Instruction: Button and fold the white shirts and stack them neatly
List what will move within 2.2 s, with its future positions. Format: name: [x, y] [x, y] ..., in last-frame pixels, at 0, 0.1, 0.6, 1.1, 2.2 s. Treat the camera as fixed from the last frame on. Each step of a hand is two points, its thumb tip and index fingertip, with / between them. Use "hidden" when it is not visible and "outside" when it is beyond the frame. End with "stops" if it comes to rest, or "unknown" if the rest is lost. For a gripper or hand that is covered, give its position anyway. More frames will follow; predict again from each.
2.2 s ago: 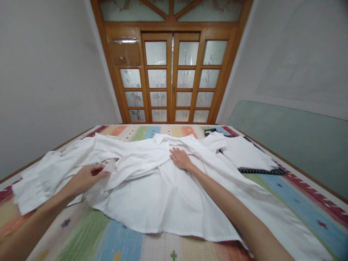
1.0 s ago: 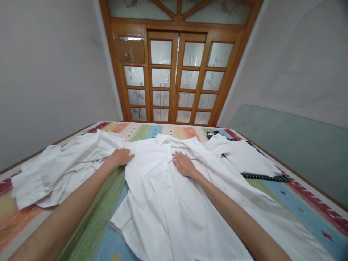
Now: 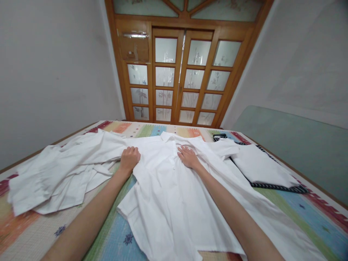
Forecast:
left hand: [136, 152]/[136, 153] [136, 156]/[135, 158] [141, 206]/[139, 211] [111, 228]/[97, 241] unknown

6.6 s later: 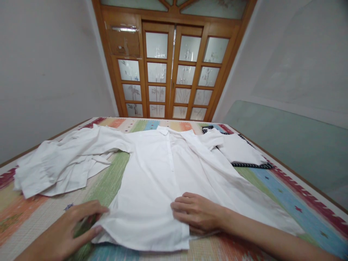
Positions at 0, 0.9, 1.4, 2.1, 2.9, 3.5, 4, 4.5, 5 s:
white long-sleeved button-up shirt: [172, 172] [173, 169] [171, 170] [169, 171] [169, 174] [171, 175] [171, 174] [170, 168] [170, 163]
left hand: [99, 227]/[103, 215] [127, 138]/[126, 133] [125, 168]/[122, 171] [119, 169]/[115, 171] [121, 170]/[119, 164] [129, 148]/[124, 143] [137, 151]/[134, 152] [162, 186]/[165, 183] [162, 189]/[165, 183]
right hand: [181, 227]/[179, 221] [184, 223]/[176, 220] [188, 203]/[175, 204] [200, 201]/[196, 184] [221, 230]/[206, 188] [230, 227]/[210, 184] [198, 184]/[194, 170] [168, 143]/[167, 140] [167, 137]/[164, 136]

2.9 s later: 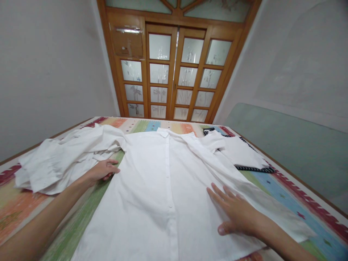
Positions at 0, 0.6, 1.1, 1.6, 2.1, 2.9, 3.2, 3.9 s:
white long-sleeved button-up shirt: [170, 175] [171, 176] [171, 175] [171, 170] [171, 164] [172, 162] [173, 163] [173, 166]
left hand: [122, 170]/[120, 164] [130, 149]/[125, 143] [138, 152]/[135, 152] [162, 188]/[165, 184] [162, 190]/[166, 185] [168, 207]/[172, 179] [169, 208]/[172, 178] [173, 216]/[175, 183]
right hand: [222, 234]/[207, 191] [231, 232]/[211, 187] [199, 187]/[195, 172] [169, 144]/[168, 142] [168, 138]/[165, 137] [169, 135]/[166, 135] [167, 139]/[166, 136] [169, 142]/[171, 138]

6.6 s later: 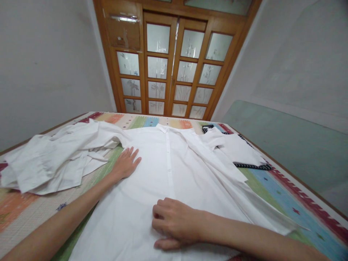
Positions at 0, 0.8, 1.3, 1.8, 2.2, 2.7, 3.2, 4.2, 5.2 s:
left hand: [139, 159]/[137, 151] [148, 152]/[145, 144] [148, 148]/[145, 141] [152, 145]/[146, 139] [160, 147]/[156, 142] [165, 150]/[162, 144] [178, 153]/[180, 148] [176, 158]/[176, 145] [175, 157]/[176, 147]
right hand: [155, 253]/[161, 231] [106, 242]/[112, 228] outside/[87, 259] [139, 258]/[127, 257] [217, 177]/[217, 169] [218, 166]/[221, 173] [182, 172]/[182, 176] [197, 222]/[200, 211] [180, 231]/[184, 233]

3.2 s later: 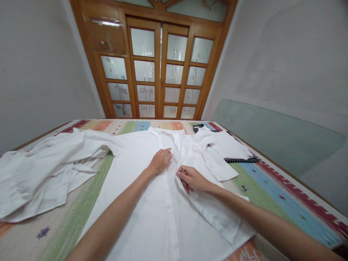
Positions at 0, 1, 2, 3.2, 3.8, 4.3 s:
left hand: [171, 155]/[173, 150] [170, 161]/[169, 148] [169, 160]/[169, 150] [164, 157]/[167, 154] stops
right hand: [177, 174]/[177, 179] [195, 223]/[197, 212] [178, 236]/[183, 238] [199, 164]/[203, 168] unknown

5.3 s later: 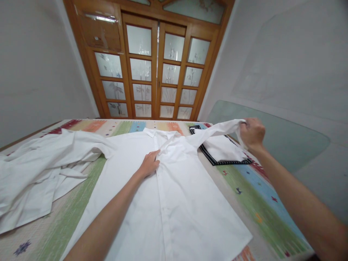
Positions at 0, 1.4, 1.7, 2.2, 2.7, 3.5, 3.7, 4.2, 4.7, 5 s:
left hand: [156, 161]/[160, 151] [158, 160]/[159, 153] [158, 160]/[160, 153] [157, 161]/[159, 152] [157, 162]/[159, 154] [163, 167]/[161, 156] [163, 168]/[162, 156] [163, 167]/[159, 153] [162, 165]/[158, 154] [160, 164]/[158, 155]
right hand: [241, 124]/[237, 124] [198, 191]/[194, 173] [208, 243]/[194, 204] [172, 209]/[162, 188] [178, 188]/[174, 171] [169, 144]/[168, 140] [166, 140]/[165, 135] [158, 142]/[157, 138] [158, 142]/[162, 134] [159, 142]/[164, 134]

